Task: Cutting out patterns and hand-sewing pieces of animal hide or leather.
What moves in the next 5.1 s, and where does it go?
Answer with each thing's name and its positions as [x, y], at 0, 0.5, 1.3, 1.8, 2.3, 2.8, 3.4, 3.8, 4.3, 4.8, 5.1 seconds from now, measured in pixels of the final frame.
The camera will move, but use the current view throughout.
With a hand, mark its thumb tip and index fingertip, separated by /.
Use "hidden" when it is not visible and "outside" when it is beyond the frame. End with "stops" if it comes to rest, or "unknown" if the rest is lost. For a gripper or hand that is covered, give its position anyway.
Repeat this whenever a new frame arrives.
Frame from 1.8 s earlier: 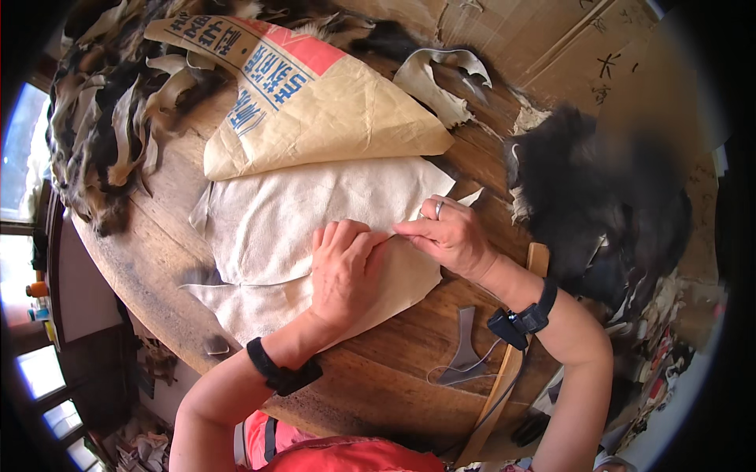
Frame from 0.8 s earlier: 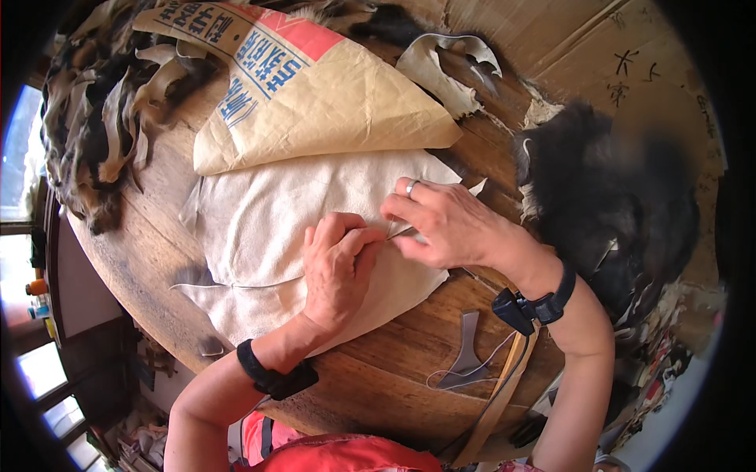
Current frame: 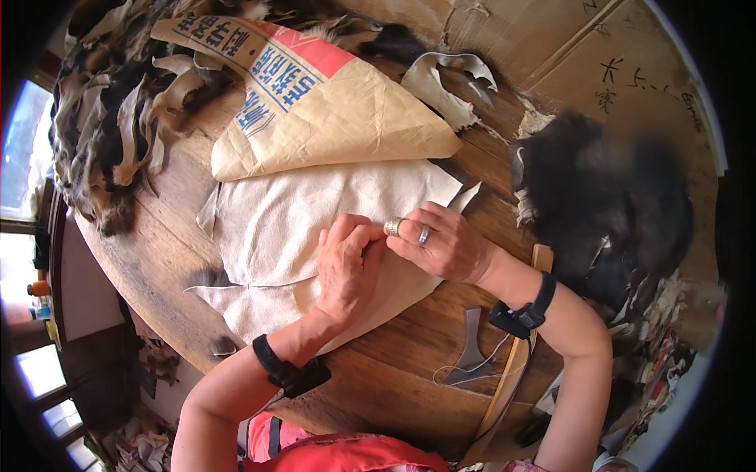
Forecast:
needle with white thread: [385, 235] [483, 283] [524, 371] [400, 281] [401, 261] [390, 264] [350, 290] [370, 263] [387, 372] [455, 373] hidden
cream hide piece: [348, 260] [331, 253] [339, 250] [339, 250] [346, 261] [346, 265] [347, 259] [350, 263] [344, 263] [341, 251] [341, 251]
left hand: [379, 245]/[378, 239] [380, 242]/[378, 233] [429, 290]/[432, 282] [397, 276]/[400, 290] [405, 231]/[401, 224] [390, 240]/[386, 236] [396, 231]/[395, 227] [388, 279]/[396, 252] [389, 231]/[388, 225] [376, 224]/[383, 231] [368, 260]/[403, 230]
right hand: [402, 249]/[398, 242] [591, 313]/[586, 317] [648, 412]/[658, 406] [411, 274]/[411, 272] [399, 267]/[402, 263] [385, 293]/[383, 281] [358, 301]/[360, 303] [384, 288]/[382, 282] [389, 418]/[399, 414] [482, 430]/[492, 427] outside

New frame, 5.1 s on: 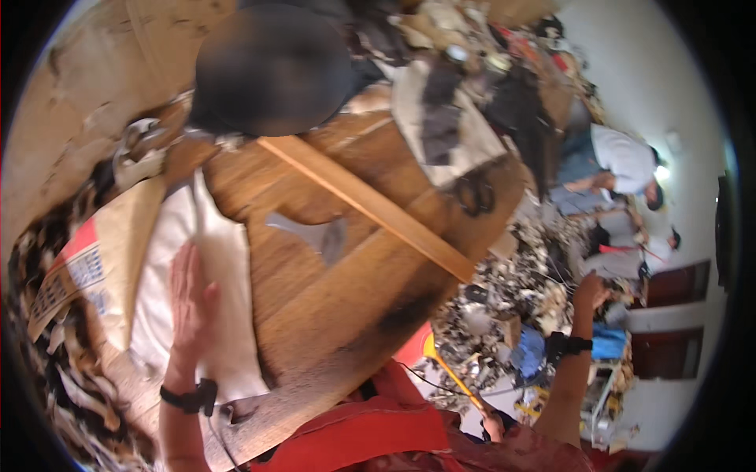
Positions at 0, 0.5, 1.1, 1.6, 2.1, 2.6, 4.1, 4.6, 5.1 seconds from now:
paper pattern, white with printed brown back: [109, 260] [109, 260] [109, 260] [117, 255] [134, 315] [190, 306] stops
steel leather knife with curved blade: [317, 235] [317, 235] [317, 235] [301, 220] [307, 217] [379, 194] [209, 378] [205, 351] [176, 330]
long wooden ruler: [372, 203] [372, 203] [372, 203] [372, 203] [372, 203] [347, 173] [255, 239] stops
cream hide piece: [207, 289] [207, 289] [207, 289] [207, 289] [207, 289] [207, 289] [225, 248] [212, 253] [216, 250]
left hand: [209, 282]/[194, 247] [214, 327]/[190, 293] [241, 361]/[198, 327] [103, 305]/[102, 310] [141, 362]/[139, 345] [212, 334]/[193, 302] [199, 374]/[196, 375] [192, 376]/[189, 368] [195, 371]/[193, 366]
right hand: [581, 277]/[581, 277] [522, 245]/[523, 245] [299, 392]/[267, 379] [316, 227]/[311, 204] [311, 221]/[311, 208] [367, 195]/[374, 173] [199, 366]/[196, 364] [199, 326]/[188, 335] [172, 309]/[164, 311]

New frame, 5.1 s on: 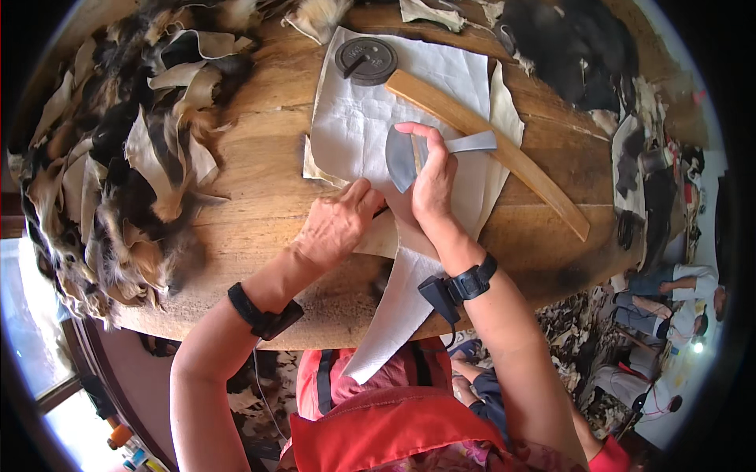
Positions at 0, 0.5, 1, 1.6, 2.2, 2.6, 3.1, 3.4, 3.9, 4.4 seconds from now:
steel leather knife with curved blade: [425, 152] [430, 154] [412, 226] [412, 248] [543, 196] [562, 184] [507, 209] [473, 166] [464, 98] [467, 91]
long wooden ruler: [496, 144] [496, 144] [496, 144] [496, 144] [498, 143] [511, 140] [534, 141] [534, 141] [557, 127] [559, 133]
cream hide piece: [503, 124] [513, 135] [509, 131] [508, 138] [509, 140] [509, 140] [509, 140] [509, 140] [509, 140] [508, 127]
small furry hide offcut: hidden hidden hidden [363, 234] [332, 255] [258, 250] [238, 241] stops
left hand: [370, 212]/[376, 205] [357, 206]/[357, 203] [363, 218]/[358, 212] [363, 224]/[361, 219] [331, 243]/[331, 212] [260, 261]/[258, 245] [479, 257]/[504, 188] [481, 194]/[479, 184] [477, 116]/[474, 108] [482, 115]/[479, 107]
right hand: [439, 131]/[402, 130] [432, 134]/[401, 133] [401, 207]/[383, 213] [397, 226]/[386, 228] [519, 185]/[535, 188] [543, 181]/[559, 178] [489, 221]/[507, 208] [505, 168]/[514, 136] [547, 140]/[560, 122] [491, 101]/[499, 79]

